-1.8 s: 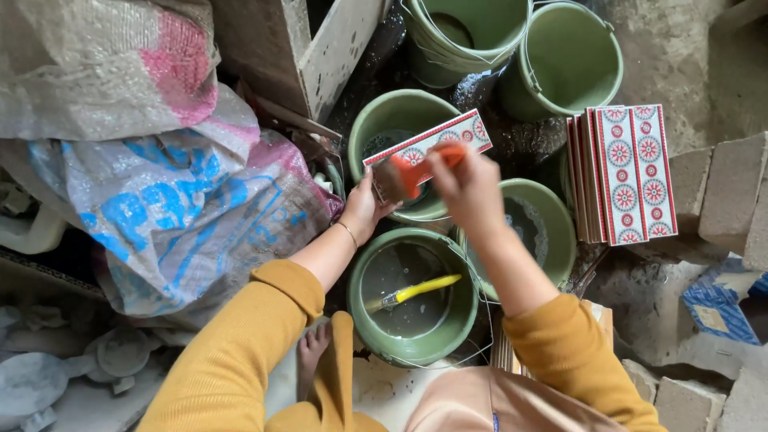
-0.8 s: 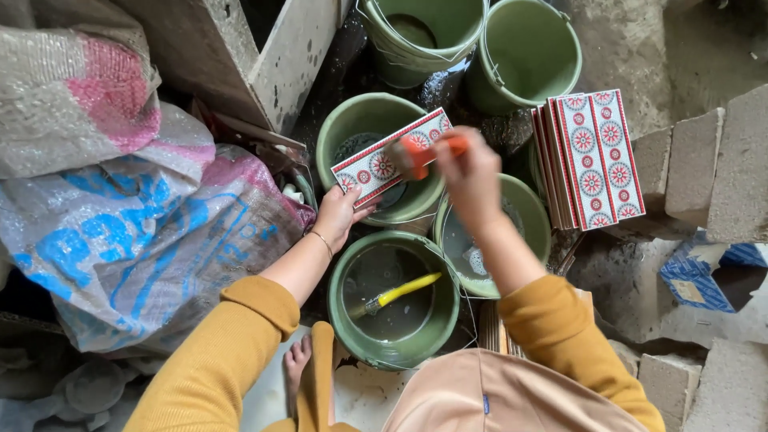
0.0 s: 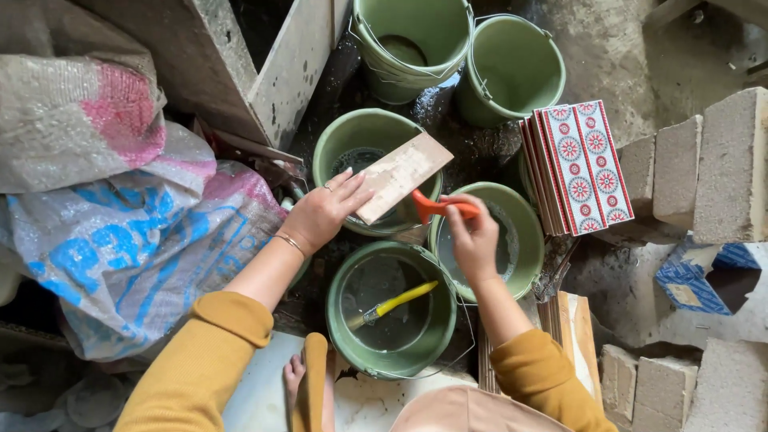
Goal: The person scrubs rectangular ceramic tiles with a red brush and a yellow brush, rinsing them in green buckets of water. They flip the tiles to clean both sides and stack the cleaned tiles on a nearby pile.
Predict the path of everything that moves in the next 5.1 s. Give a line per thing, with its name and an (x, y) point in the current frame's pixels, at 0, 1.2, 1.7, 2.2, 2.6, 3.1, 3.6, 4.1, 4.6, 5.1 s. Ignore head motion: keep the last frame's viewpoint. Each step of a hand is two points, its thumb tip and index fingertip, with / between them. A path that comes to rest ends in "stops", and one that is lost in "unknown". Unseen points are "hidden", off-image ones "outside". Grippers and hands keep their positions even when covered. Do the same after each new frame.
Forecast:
red and white patterned ceramic tile: (398, 178) (370, 158) (367, 155) (371, 153) (374, 152) (373, 152) (376, 157) (374, 157) (364, 151) (366, 151)
red-handled brush: (432, 209) (417, 145) (400, 117) (376, 144) (369, 156) (344, 200) (368, 168) (416, 168) (376, 198) (355, 174)
left hand: (353, 199)/(371, 191) (334, 200)/(342, 186) (352, 207)/(337, 179) (352, 208)/(336, 181) (354, 207)/(336, 171) (353, 215)/(331, 146) (316, 176)/(292, 138) (329, 173)/(327, 155) (332, 179)/(330, 160) (328, 196)/(319, 151)
right hand: (448, 206)/(448, 198) (430, 164)/(429, 152) (396, 133)/(396, 121) (377, 180)/(374, 168) (367, 180)/(366, 167) (348, 213)/(345, 198) (376, 166)/(378, 154) (436, 165)/(433, 159) (382, 206)/(383, 198) (366, 186)/(363, 174)

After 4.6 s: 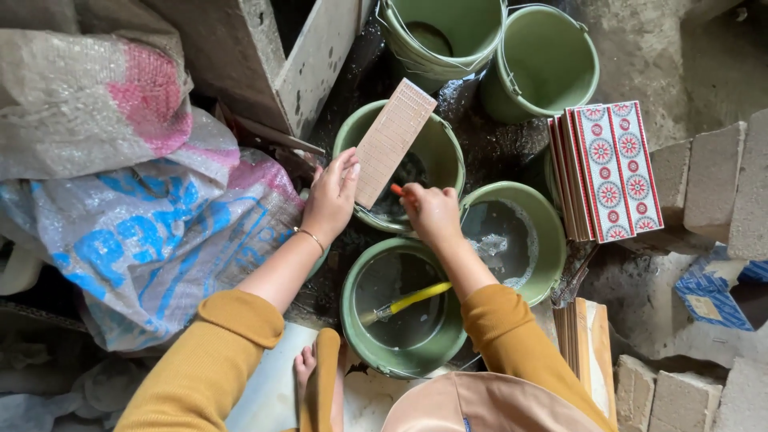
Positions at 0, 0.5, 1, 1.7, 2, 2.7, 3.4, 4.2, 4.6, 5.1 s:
red-handled brush: (398, 192) (385, 167) (370, 183) (391, 158) (425, 146) (430, 94) (387, 159) (376, 157) (387, 177) (383, 181)
left hand: (357, 170)/(355, 150) (351, 187)/(344, 140) (328, 176)/(316, 132) (328, 174)/(333, 138) (366, 193)/(369, 155) (377, 217)/(381, 180) (375, 254)/(371, 221) (373, 251)/(370, 219) (382, 250)/(392, 231) (375, 243)/(375, 198)
right hand: (404, 201)/(406, 192) (395, 180)/(393, 167) (385, 179)/(382, 165) (400, 172)/(399, 160) (440, 150)/(439, 140) (426, 128)/(427, 106) (379, 198)/(373, 180) (387, 185)/(381, 166) (408, 193)/(402, 182) (401, 210)/(394, 197)

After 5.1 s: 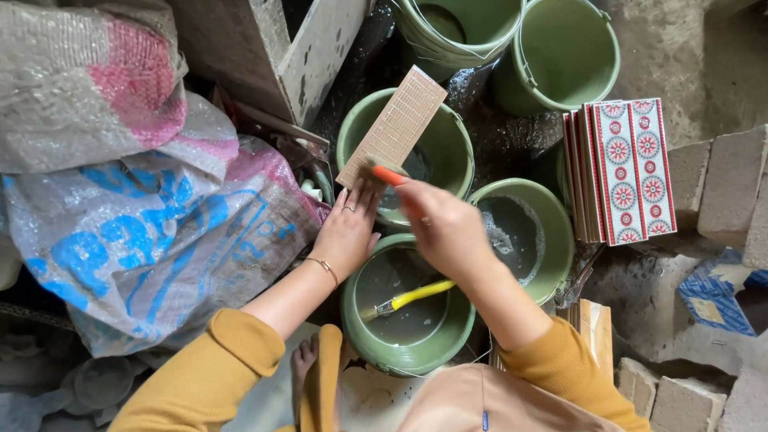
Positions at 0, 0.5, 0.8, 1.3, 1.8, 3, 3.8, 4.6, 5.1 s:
red-handled brush: (389, 175) (420, 193) (415, 132) (376, 143) (424, 169) (423, 189) (421, 114) (388, 140) (361, 206)
left hand: (377, 238)/(379, 191) (372, 236)/(376, 194) (372, 236)/(374, 194) (375, 240)/(374, 194) (387, 223)/(375, 174) (361, 172)/(369, 155) (383, 206)/(368, 158) (380, 209)/(364, 154) (344, 204)/(336, 144)
right hand: (407, 206)/(401, 192) (431, 192)/(431, 181) (428, 159)/(425, 143) (375, 170)/(370, 156) (438, 195)/(436, 182) (428, 207)/(429, 191) (414, 149)/(410, 137) (389, 177)/(382, 158) (378, 225)/(367, 211)

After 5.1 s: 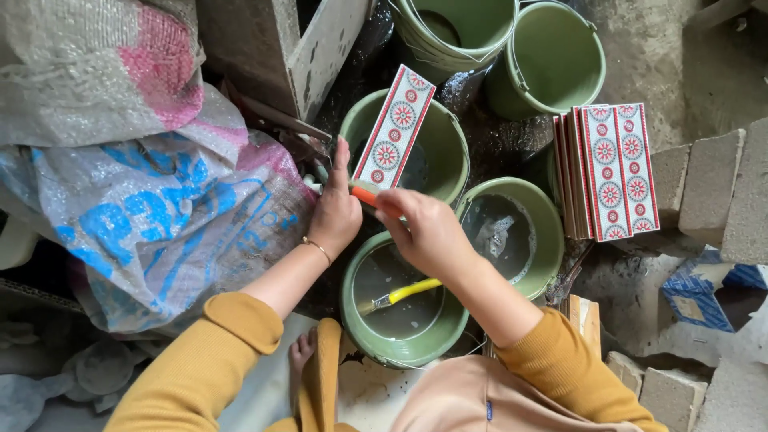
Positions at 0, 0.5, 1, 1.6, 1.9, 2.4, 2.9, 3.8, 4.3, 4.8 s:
red-handled brush: (367, 196) (401, 164) (383, 162) (375, 194) (413, 158) (398, 121) (398, 128) (374, 184) (422, 150) (459, 97)
left hand: (347, 198)/(342, 138) (367, 217)/(380, 190) (370, 211)/(380, 186) (392, 255)/(406, 233) (392, 243)/(413, 214) (380, 227)/(386, 190) (380, 228)/(385, 193) (375, 226)/(375, 220) (389, 189)/(367, 142) (383, 183)/(364, 141)
right hand: (383, 215)/(373, 201) (415, 188)/(411, 174) (389, 184)/(383, 171) (386, 208)/(382, 190) (429, 171)/(423, 155) (396, 150)/(392, 133) (395, 157)/(393, 138) (383, 221)/(374, 203) (456, 126)/(455, 119) (501, 90)/(498, 91)

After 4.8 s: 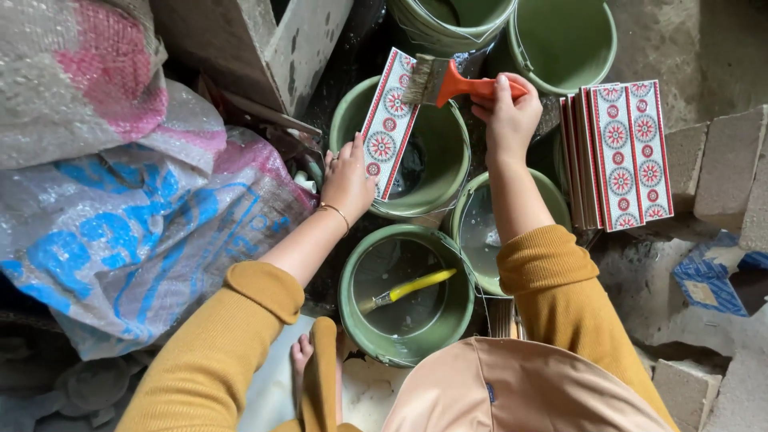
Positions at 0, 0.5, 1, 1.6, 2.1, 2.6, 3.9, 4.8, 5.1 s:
red and white patterned ceramic tile: (389, 125) (389, 124) (389, 125) (394, 126) (423, 143) (421, 268) (420, 252) (422, 260) (421, 259)
red-handled brush: (457, 83) (419, 83) (414, 110) (414, 201) (430, 154) stops
yellow-handled brush: (407, 288) (407, 288) (407, 288) (407, 288) (407, 288) (442, 330) (515, 280) (485, 275) (516, 271)
left hand: (378, 179)/(357, 134) (374, 178)/(357, 136) (372, 181)/(356, 138) (359, 172)/(360, 132) (373, 162)/(379, 109) (370, 262)/(386, 227) (401, 287)/(403, 232) (413, 296)/(410, 227) (404, 291)/(412, 224)
right hand: (502, 76)/(499, 77) (464, 63)/(461, 66) (428, 139)/(427, 134) (439, 240)/(435, 228) (438, 262)/(433, 255) (455, 337)/(455, 319) (528, 289)/(524, 277) (501, 291)/(499, 279) (532, 288)/(529, 276)

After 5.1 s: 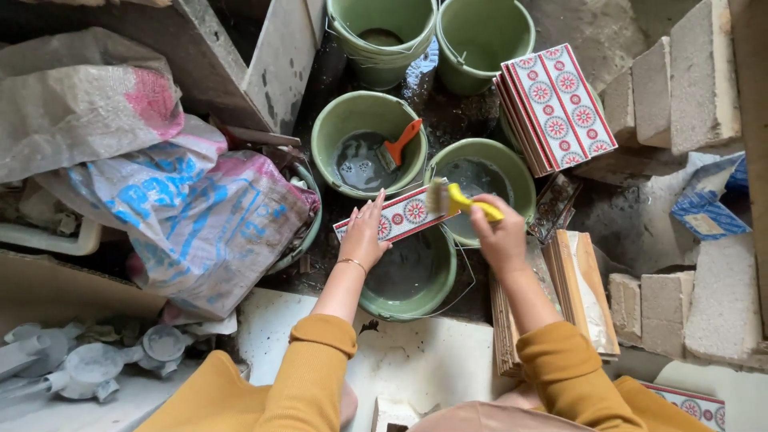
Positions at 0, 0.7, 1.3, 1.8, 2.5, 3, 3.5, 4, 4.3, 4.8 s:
yellow-handled brush: (461, 202) (430, 233) (448, 215) (417, 264) (399, 237) (390, 237) (419, 239) (484, 215) (483, 212) (444, 219)
left hand: (390, 249)/(381, 191) (391, 248)/(383, 194) (358, 214)/(358, 184) (361, 216)/(364, 195) (361, 214)/(367, 197) (362, 211)/(363, 198) (386, 253)/(370, 198) stops
right hand: (475, 211)/(471, 202) (440, 244)/(437, 233) (464, 220)/(459, 212) (418, 276)/(420, 269) (414, 246)/(407, 237) (397, 248)/(391, 238) (432, 248)/(427, 238) (505, 219)/(500, 213) (504, 217)/(499, 212) (459, 227)/(454, 218)

